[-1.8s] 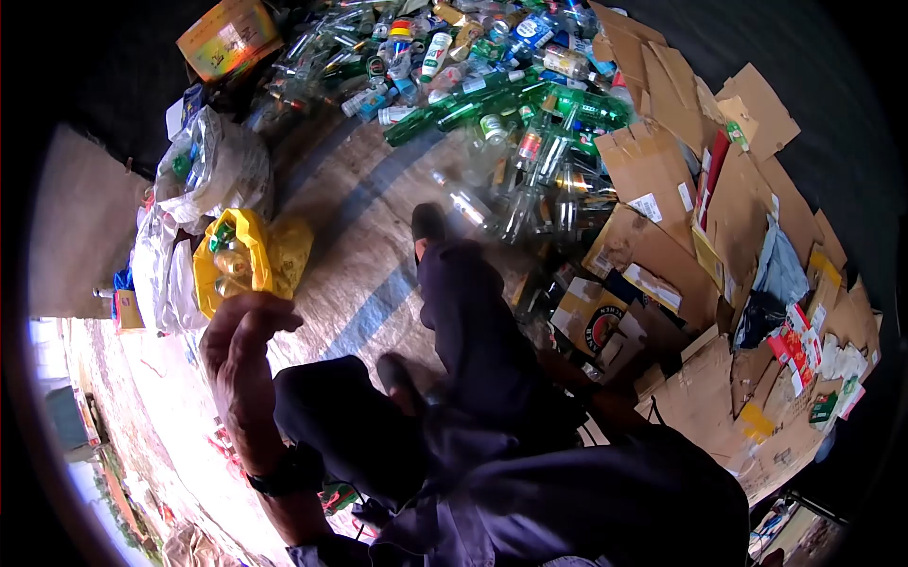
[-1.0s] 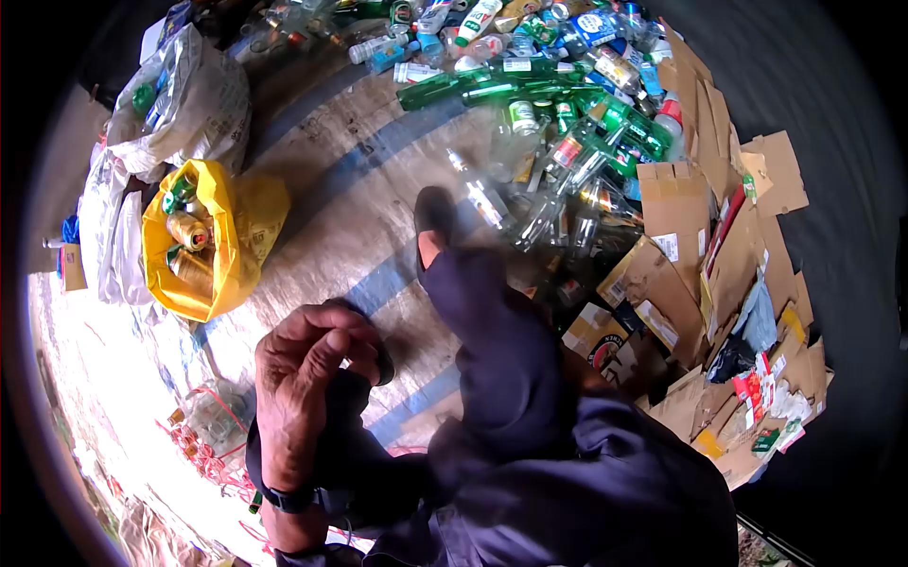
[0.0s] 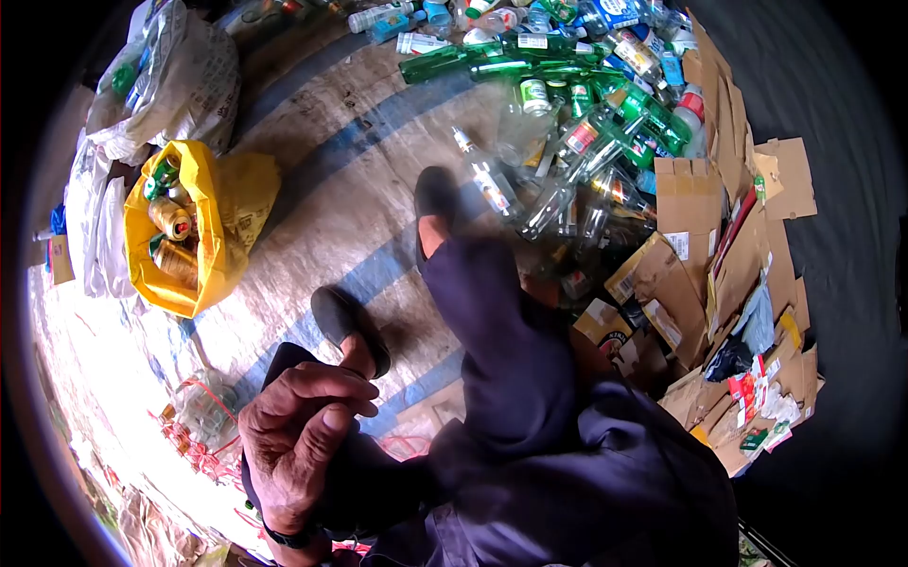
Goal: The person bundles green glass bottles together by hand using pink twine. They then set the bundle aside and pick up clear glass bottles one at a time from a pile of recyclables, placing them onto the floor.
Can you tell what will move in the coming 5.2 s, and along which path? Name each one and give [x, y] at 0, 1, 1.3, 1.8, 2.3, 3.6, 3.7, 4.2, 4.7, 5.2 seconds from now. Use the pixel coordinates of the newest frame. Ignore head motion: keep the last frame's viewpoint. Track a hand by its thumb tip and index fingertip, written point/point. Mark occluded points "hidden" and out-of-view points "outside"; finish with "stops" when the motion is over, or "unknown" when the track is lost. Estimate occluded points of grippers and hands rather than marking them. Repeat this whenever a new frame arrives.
clear glass bottle with orange neck band: hidden [549, 165] [394, 221] [333, 288] [344, 295] stops
tall clear glass bottle: [550, 210] [550, 210] [550, 210] [550, 210] [550, 210] [550, 210] [550, 210] [552, 200] [554, 207] [499, 149]
left hand: [348, 406]/[359, 385] [372, 402]/[378, 372] [346, 503]/[276, 351] [305, 342]/[300, 325] [348, 293]/[336, 284] [348, 304]/[331, 282] [348, 302]/[331, 274] [386, 355]/[374, 321] [369, 370]/[362, 343] [328, 357]/[326, 300]
right hand: [448, 243]/[444, 227] [538, 221]/[565, 171] [425, 333]/[417, 243] [371, 358]/[358, 298] [423, 264]/[421, 235] [532, 232]/[540, 231] [531, 223]/[541, 227] [534, 202]/[545, 221] [542, 208]/[548, 208] [491, 213]/[497, 152]

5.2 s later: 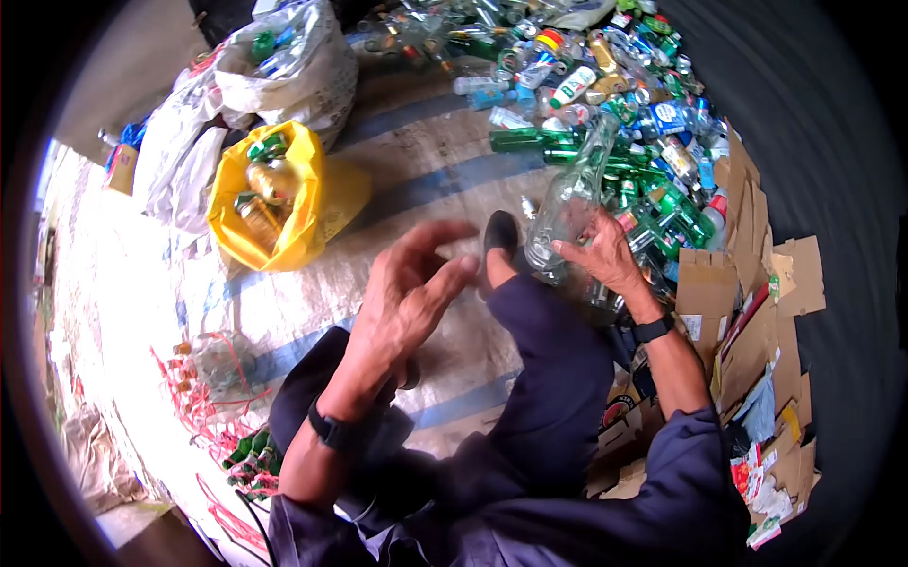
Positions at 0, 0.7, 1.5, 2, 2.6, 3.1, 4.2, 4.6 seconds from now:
tall clear glass bottle: [570, 203] [453, 268] [452, 294] [437, 298] [423, 299] [420, 297] [429, 291] [429, 291]
left hand: [475, 258]/[472, 236] [453, 296]/[439, 262] [411, 293]/[399, 277] [413, 305]/[408, 296] [400, 298]/[394, 290] [399, 299]/[393, 289] [393, 289]/[395, 282] [398, 304]/[393, 288]
right hand: [558, 244]/[569, 204] [458, 306]/[443, 246] [442, 292]/[462, 284] [433, 290]/[446, 284] [417, 282]/[429, 278] [419, 289]/[429, 281] [575, 221]/[575, 227] [571, 210]/[574, 221]

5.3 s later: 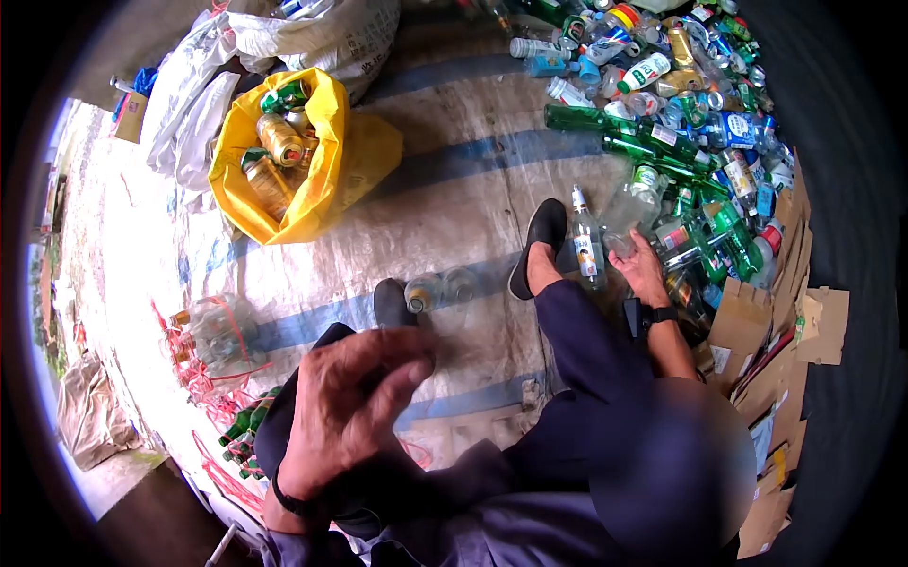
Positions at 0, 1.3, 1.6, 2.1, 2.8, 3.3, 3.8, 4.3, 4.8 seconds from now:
plain clear glass bottle: [627, 218] [510, 333] [524, 336] [504, 269] [496, 277] stops
left hand: [423, 370]/[420, 344] [510, 415]/[490, 320] [476, 359]/[462, 288] [371, 332]/[404, 329] [407, 329]/[428, 338] [411, 327]/[431, 331] [430, 335]/[445, 345] [388, 343]/[405, 350] [382, 323]/[396, 336]
right hand: [635, 228]/[628, 229] [509, 374]/[508, 308] [538, 333]/[542, 305] [507, 250]/[519, 245] [492, 273]/[501, 253] [490, 279]/[505, 262] [554, 217]/[571, 232] [590, 243]/[604, 242] [578, 256]/[594, 257]

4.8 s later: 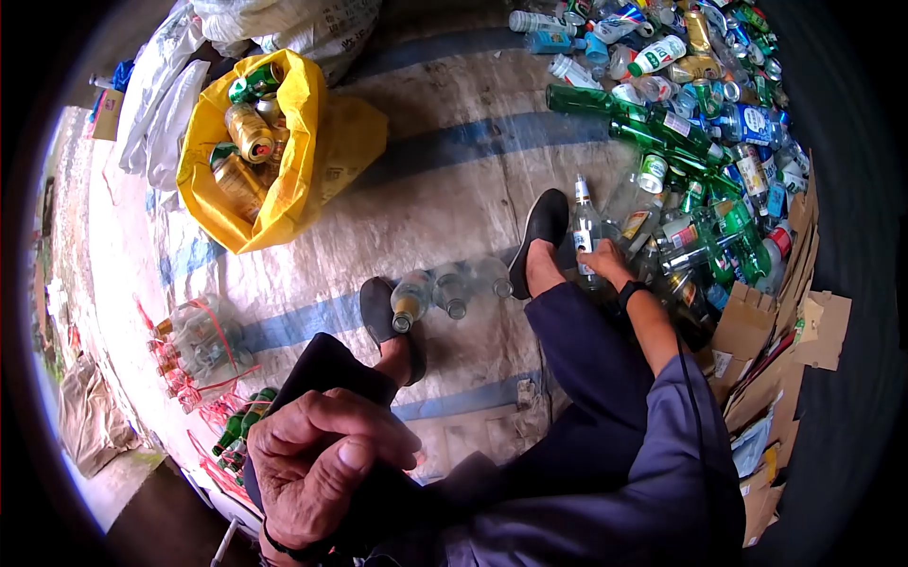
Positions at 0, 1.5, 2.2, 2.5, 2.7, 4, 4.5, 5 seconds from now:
clear glass bottle with white and blue label: [586, 234] [382, 430] [413, 285] [412, 277] [413, 278] [409, 261] stops
clear glass bottle with yellow label: [637, 223] [637, 223] [637, 223] [637, 223] [637, 223] [637, 223] [640, 226] [622, 248]
left hand: [353, 441]/[374, 434] [335, 352]/[318, 293] [399, 265]/[389, 248] [396, 264]/[388, 248] [397, 271]/[387, 255] [452, 401]/[445, 357] [474, 435]/[461, 401] [467, 451]/[461, 419]
right hand: [580, 253]/[597, 254] [474, 335]/[467, 266] [664, 313]/[666, 273] [659, 300]/[661, 276] [644, 310]/[646, 289] [631, 259]/[633, 261] [615, 239]/[624, 251] [593, 266]/[600, 279]

